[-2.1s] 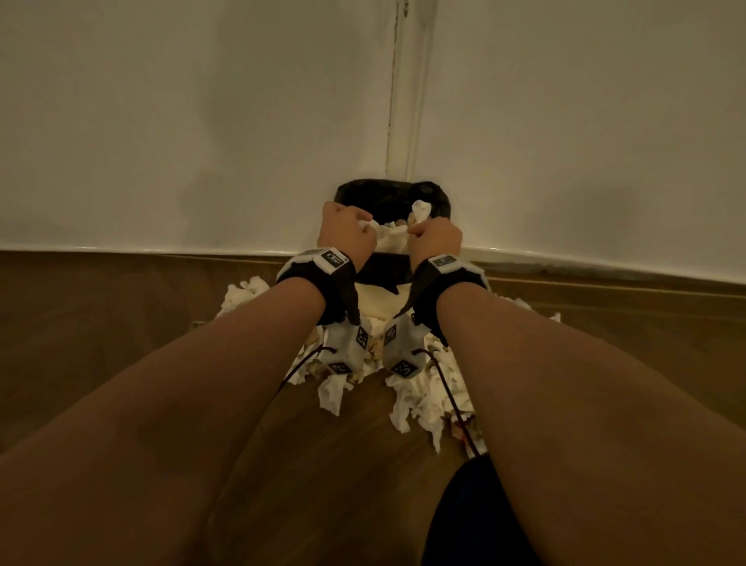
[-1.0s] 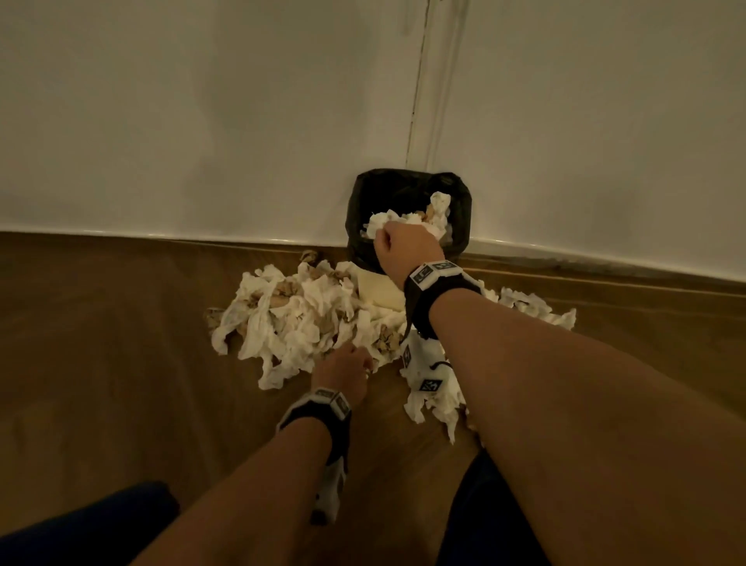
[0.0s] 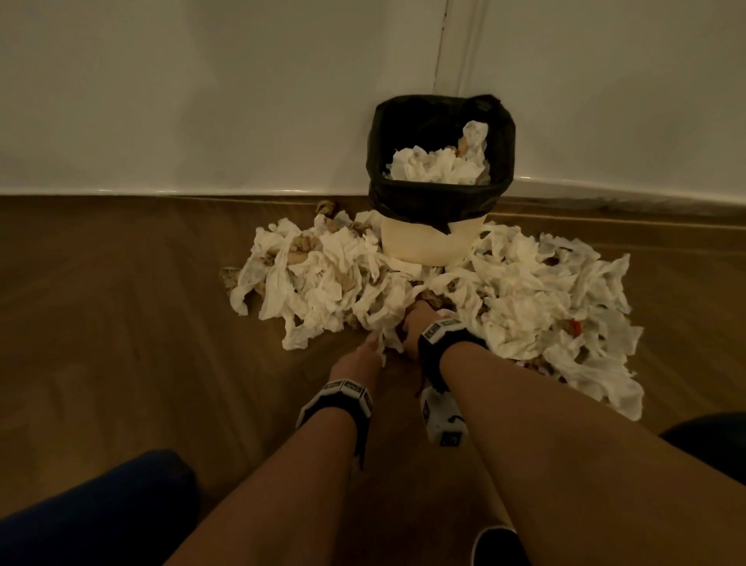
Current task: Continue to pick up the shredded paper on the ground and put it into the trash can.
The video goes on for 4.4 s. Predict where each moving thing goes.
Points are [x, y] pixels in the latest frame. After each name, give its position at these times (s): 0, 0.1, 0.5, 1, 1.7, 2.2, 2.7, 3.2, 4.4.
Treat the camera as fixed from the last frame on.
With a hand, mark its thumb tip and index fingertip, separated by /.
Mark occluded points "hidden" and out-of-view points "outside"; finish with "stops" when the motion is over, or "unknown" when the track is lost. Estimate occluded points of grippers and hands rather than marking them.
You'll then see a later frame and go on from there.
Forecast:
crumpled white paper wad: hidden hidden [380, 360] [372, 309] [427, 162] [418, 121] [420, 133] [426, 164] hidden
crumpled brown paper wad: [429, 300] [429, 301] [436, 295] [446, 287] [531, 120] [535, 108] [481, 143] hidden hidden
left hand: [373, 360]/[377, 337] [371, 363]/[369, 358] [369, 373]/[369, 362] [366, 321]/[370, 293] [457, 161]/[411, 190] [418, 91]/[412, 111] [416, 133]/[417, 121] [437, 186]/[423, 182] [395, 350]/[403, 344]
right hand: [402, 334]/[407, 314] [410, 335]/[413, 313] [423, 319]/[426, 301] [440, 298]/[442, 280] [513, 129]/[528, 96] [524, 107]/[539, 92] [471, 140]/[480, 128] [446, 182]/[441, 192] [442, 346]/[436, 352]

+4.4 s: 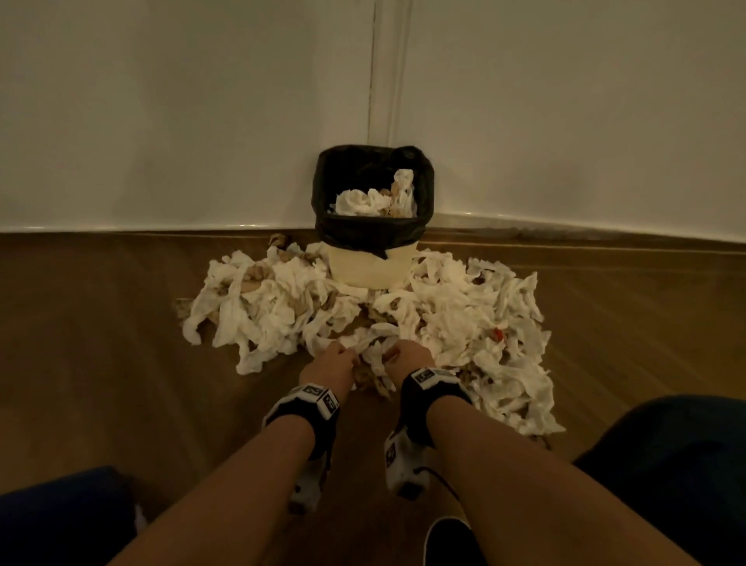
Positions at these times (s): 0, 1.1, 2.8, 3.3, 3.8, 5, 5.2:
white shredded paper bunch: [353, 344] [330, 389] hidden hidden [346, 190] [344, 184] [344, 184]
brown and white paper bunch: [380, 359] [358, 394] hidden [408, 172] [388, 198] [399, 185] [399, 185]
white paper scrap: hidden [331, 357] [331, 357] [331, 357] [331, 357] [333, 378] [340, 369]
left hand: [346, 366]/[353, 360] [320, 386]/[321, 385] unknown
right hand: [388, 358]/[383, 364] [364, 403]/[359, 384] unknown

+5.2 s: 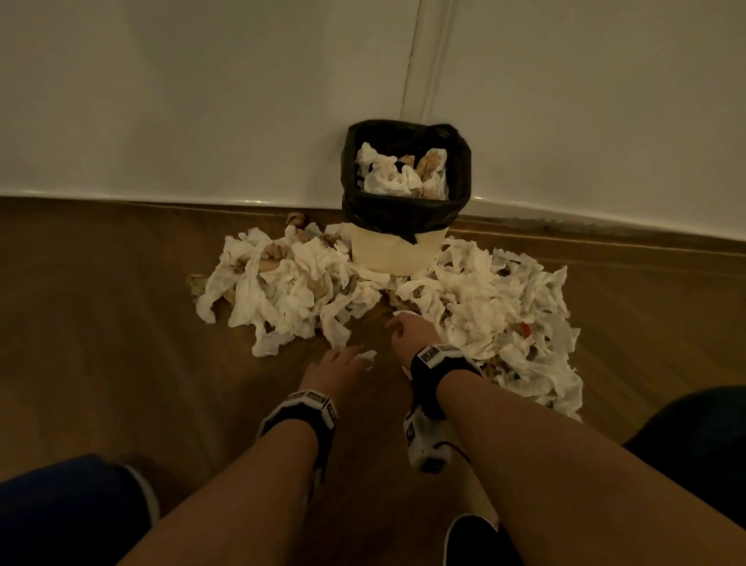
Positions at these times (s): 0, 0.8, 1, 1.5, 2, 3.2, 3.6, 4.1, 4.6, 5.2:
white paper scrap: [365, 357] [315, 366] [302, 368] [318, 303] [373, 154] [390, 169] hidden hidden hidden hidden
white shredded paper clump: [403, 315] [345, 317] [358, 323] [412, 260] [470, 158] [408, 176] [403, 183] hidden hidden hidden
small paper shreds bunch: hidden hidden hidden hidden hidden hidden hidden hidden [375, 298] [351, 314]
left hand: [354, 383]/[368, 357] [293, 376]/[290, 359] [295, 378]/[297, 356] [318, 303]/[323, 295] [363, 157]/[371, 148] [400, 195]/[392, 199] [396, 184]/[393, 189] [339, 271]/[342, 271] [327, 352]/[337, 332] [325, 392]/[317, 374]
right hand: [397, 327]/[386, 326] [356, 337]/[350, 331] [361, 321]/[357, 325] [412, 238]/[402, 241] [487, 141]/[478, 151] [413, 188]/[413, 190] [408, 195]/[406, 203] [359, 201]/[379, 218] [371, 313]/[375, 324] [339, 340]/[337, 314]

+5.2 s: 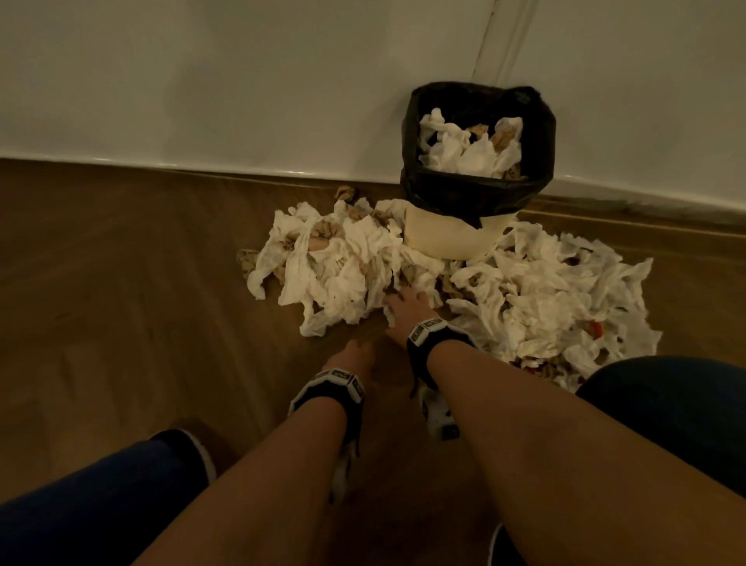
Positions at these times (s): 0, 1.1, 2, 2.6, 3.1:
crumpled brown paper scrap: hidden [404, 268] [461, 136] hidden hidden
small paper shreds bunch: [402, 299] [479, 246] [518, 141] [479, 161] hidden
left hand: [372, 378]/[364, 358] [403, 279]/[403, 253] [461, 142]/[467, 125] [471, 177]/[458, 181] [377, 201]/[386, 187]
right hand: [389, 325]/[387, 297] [468, 243]/[467, 243] [514, 148]/[514, 139] [481, 169]/[477, 182] [469, 141]/[465, 134]

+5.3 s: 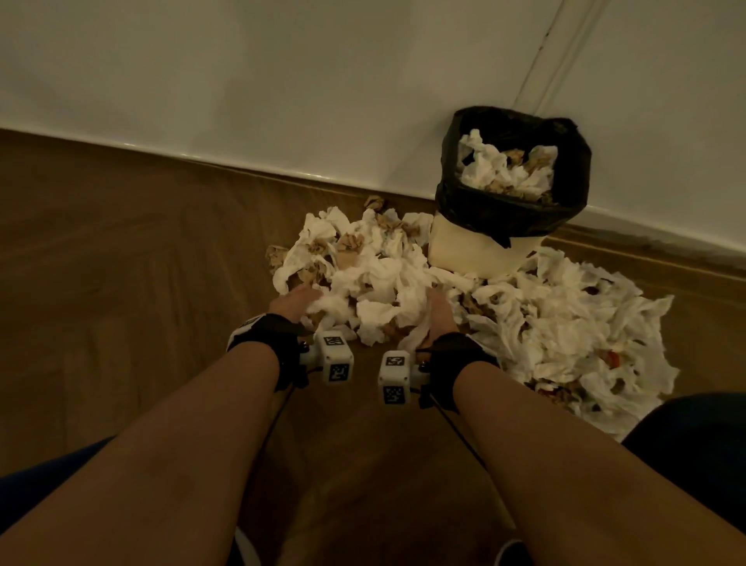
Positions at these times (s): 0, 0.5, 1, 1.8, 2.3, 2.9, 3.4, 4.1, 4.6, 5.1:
handful of white paper shreds: [326, 306] [344, 286] [424, 195] [509, 134] [494, 165] [487, 169] [490, 167] hidden hidden hidden
bunch of long white paper strips: [411, 306] [434, 276] [516, 163] [590, 127] [547, 161] [503, 161] [508, 172] [509, 161] stops
small white paper scraps: hidden hidden hidden hidden hidden hidden hidden [376, 331] [369, 331] [331, 330]
left hand: [318, 291]/[308, 299] [330, 285]/[330, 279] [410, 205]/[405, 192] [496, 136]/[498, 151] [486, 179]/[482, 169] [499, 198]/[485, 197] [503, 201]/[484, 206] [372, 265]/[376, 262] [374, 343]/[374, 321] [346, 348]/[336, 344]
right hand: [418, 295]/[414, 306] [450, 263]/[442, 270] [551, 161]/[540, 158] [623, 110]/[619, 109] [579, 152]/[577, 142] [498, 174]/[500, 174] [498, 183]/[492, 202] [465, 207]/[461, 224] [427, 309]/[428, 326] [410, 313]/[416, 309]

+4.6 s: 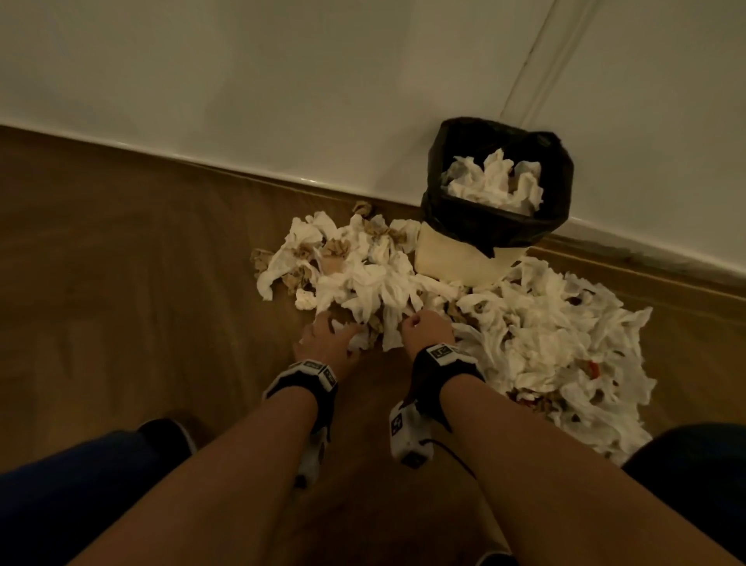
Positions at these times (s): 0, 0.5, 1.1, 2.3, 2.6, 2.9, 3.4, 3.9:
small white paper scraps: [353, 338] [315, 337] [299, 339] [419, 236] [499, 177] [496, 167] [493, 157] hidden
white and tan paper wad: hidden [391, 322] [387, 323] [525, 245] [645, 164] [645, 179] [544, 169] [521, 189]
left hand: [358, 351]/[358, 328] [330, 355]/[320, 351] [292, 356]/[294, 340] [410, 244]/[406, 223] [470, 180]/[500, 175] [493, 137]/[492, 109] [474, 157]/[476, 146] [487, 213]/[482, 200]
right hand: [412, 318]/[412, 335] [395, 321]/[401, 317] [378, 329]/[397, 319] [539, 217]/[516, 217] [637, 157]/[626, 142] [620, 174]/[618, 182] [559, 170]/[553, 176] [503, 201]/[500, 207]

